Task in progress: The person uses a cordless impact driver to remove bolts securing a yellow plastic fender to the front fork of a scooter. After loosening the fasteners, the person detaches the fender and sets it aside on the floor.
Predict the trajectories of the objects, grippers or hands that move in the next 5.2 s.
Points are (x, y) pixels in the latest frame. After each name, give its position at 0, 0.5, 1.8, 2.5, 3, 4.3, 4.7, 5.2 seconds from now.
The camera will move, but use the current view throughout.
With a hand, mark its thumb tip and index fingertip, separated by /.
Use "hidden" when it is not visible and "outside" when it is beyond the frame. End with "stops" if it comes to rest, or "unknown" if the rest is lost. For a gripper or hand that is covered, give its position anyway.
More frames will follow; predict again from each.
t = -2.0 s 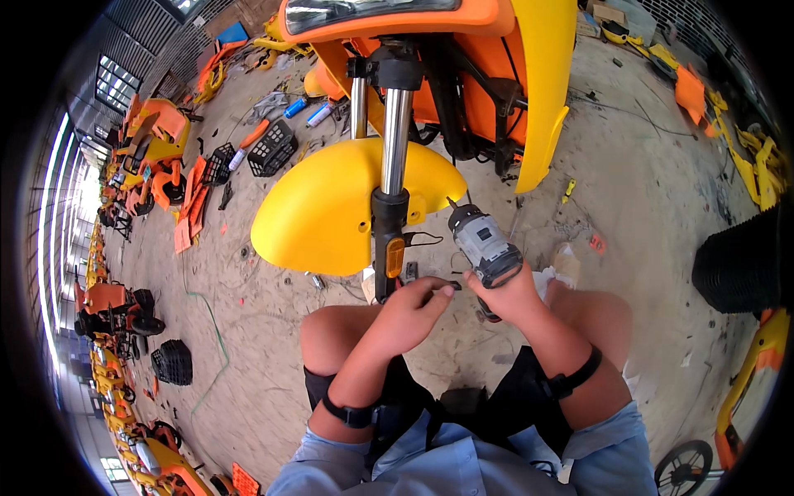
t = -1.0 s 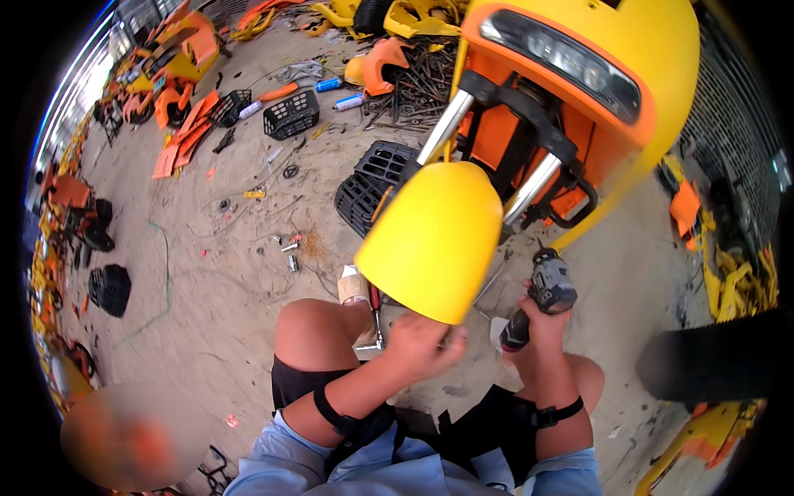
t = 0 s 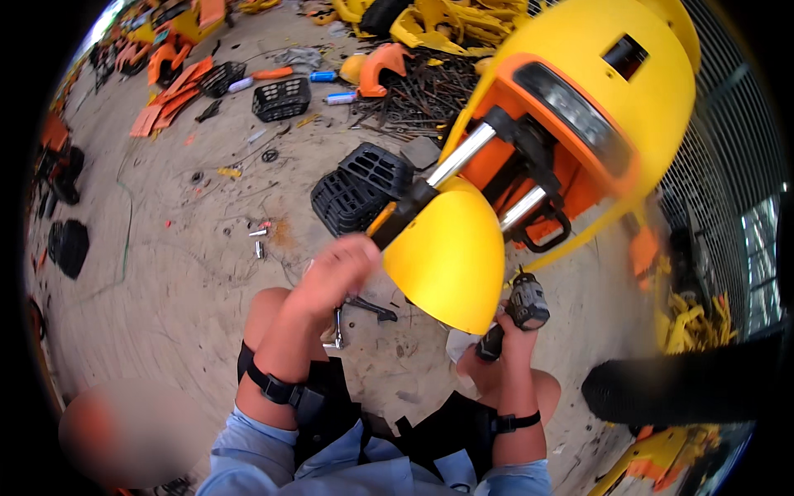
gray cordless impact driver: (525, 305) (477, 309) hidden (631, 436) (419, 279) (382, 271) (405, 285) (406, 279)
yellow plastic fender: (452, 255) (425, 249) (508, 323) (506, 327) (512, 343) (510, 328) stops
chrome and black scooter front fork: (424, 190) (394, 184) (494, 287) (492, 288) (484, 287) stops
left hand: (369, 261)/(376, 267) (359, 204)/(371, 219) (443, 288)/(435, 301) (447, 274)/(456, 285) (410, 310)/(437, 284) (403, 300)/(405, 290) (420, 311)/(422, 305) (416, 290)/(416, 301)
right hand: (500, 316)/(513, 300) (459, 317)/(459, 312) (520, 336)/(528, 319) (596, 449)/(632, 393) (420, 331)/(450, 278) (454, 372)/(452, 372) (459, 368)/(474, 349) (454, 364)/(475, 336)

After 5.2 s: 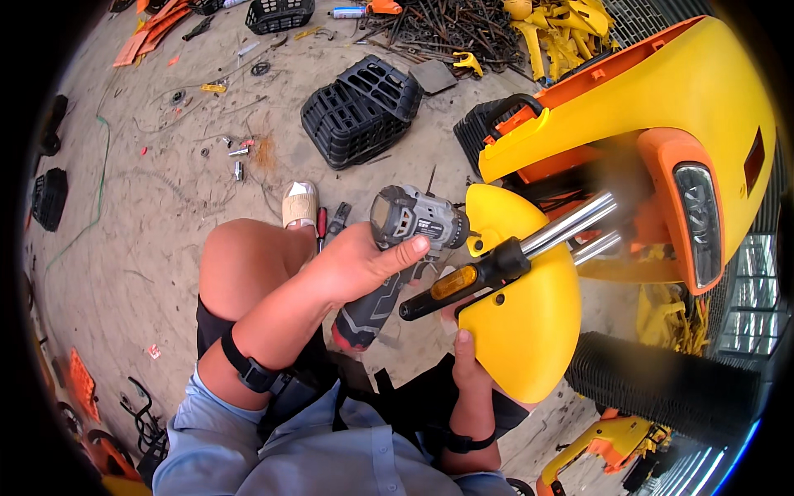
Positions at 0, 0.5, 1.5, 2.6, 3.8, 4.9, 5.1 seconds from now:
left hand: (426, 241)/(420, 250) (423, 247)/(403, 257) (432, 255)/(415, 251) (417, 283)/(421, 273) (408, 285)/(417, 273) stops

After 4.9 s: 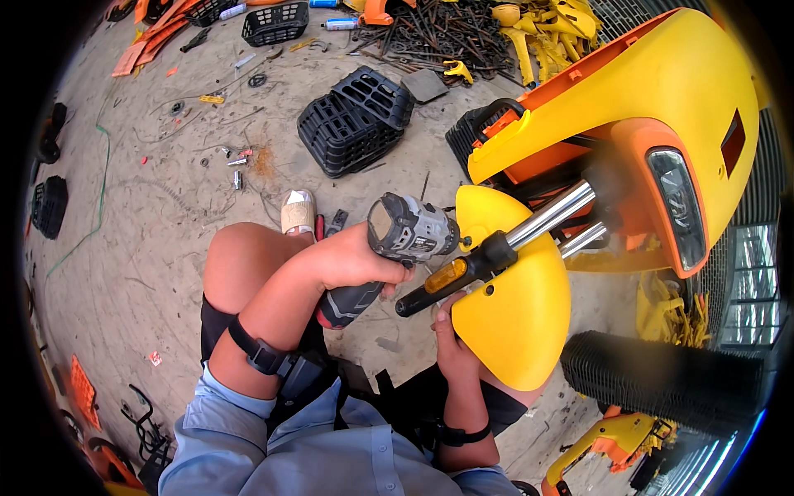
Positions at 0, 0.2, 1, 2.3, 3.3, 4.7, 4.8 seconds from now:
gray cordless impact driver: (407, 231) (407, 230) (408, 230) (455, 207) (461, 206) stops
left hand: (404, 278)/(412, 269) (403, 277)/(411, 269) (403, 277)/(415, 265) (468, 247)/(451, 178) (469, 241)/(464, 174) stops

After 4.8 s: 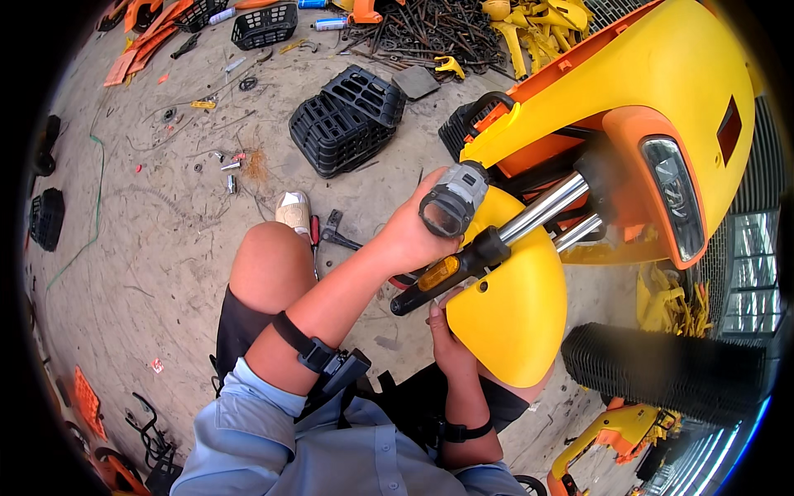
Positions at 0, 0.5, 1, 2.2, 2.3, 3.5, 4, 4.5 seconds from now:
gray cordless impact driver: (453, 201) (452, 202) (445, 197) (399, 257) (399, 255) (407, 276) (412, 289) (410, 286)
left hand: (463, 240)/(453, 172) (459, 238)/(458, 169) (456, 238)/(451, 173) (406, 283)/(395, 235) (403, 280)/(391, 234) (396, 317)/(421, 288) (395, 327)/(406, 299) (392, 321)/(401, 295)
right hand: (438, 308)/(443, 310) (440, 310)/(444, 306) (439, 309)/(446, 301) (409, 275)/(395, 274) (406, 277)/(393, 279) (455, 287)/(440, 283) (465, 291)/(443, 281) (455, 294)/(441, 313)

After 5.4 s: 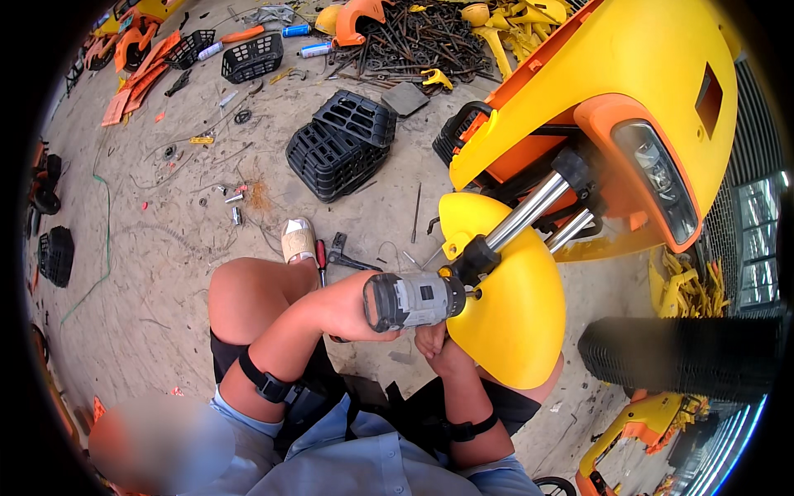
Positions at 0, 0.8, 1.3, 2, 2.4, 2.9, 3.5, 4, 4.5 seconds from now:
left hand: (399, 339)/(406, 309) (401, 334)/(417, 306) (402, 334)/(411, 310) (401, 336)/(407, 312) (395, 337)/(422, 300) (397, 334)/(430, 288) (396, 335)/(425, 291) (394, 339)/(418, 296) (393, 335)/(425, 290)

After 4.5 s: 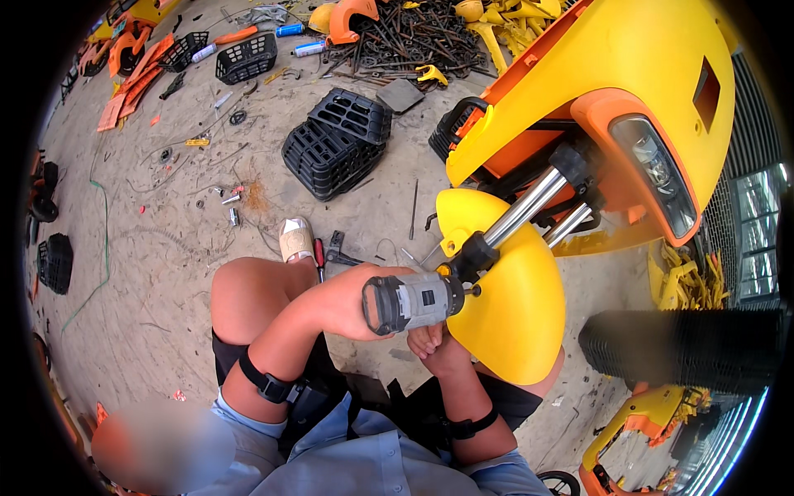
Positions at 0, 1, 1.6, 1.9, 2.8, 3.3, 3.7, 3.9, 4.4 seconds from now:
gray cordless impact driver: (411, 303) (409, 302) (409, 301) (411, 299) (416, 295) (415, 294) (415, 292) (413, 292) (403, 283)
left hand: (392, 333)/(423, 288) (393, 333)/(420, 292) (390, 332)/(422, 288) (391, 331)/(422, 288) (397, 329)/(419, 291) (397, 327)/(415, 292) (393, 326)/(416, 289) (392, 326)/(415, 287) (386, 324)/(408, 291)
right hand: (463, 300)/(444, 340) (461, 301)/(442, 340) (440, 308)/(425, 341) (418, 328)/(413, 346) (488, 311)/(488, 306) (486, 303)/(488, 303) (484, 303)/(486, 303) (484, 303)/(486, 303) (485, 293)/(490, 296)

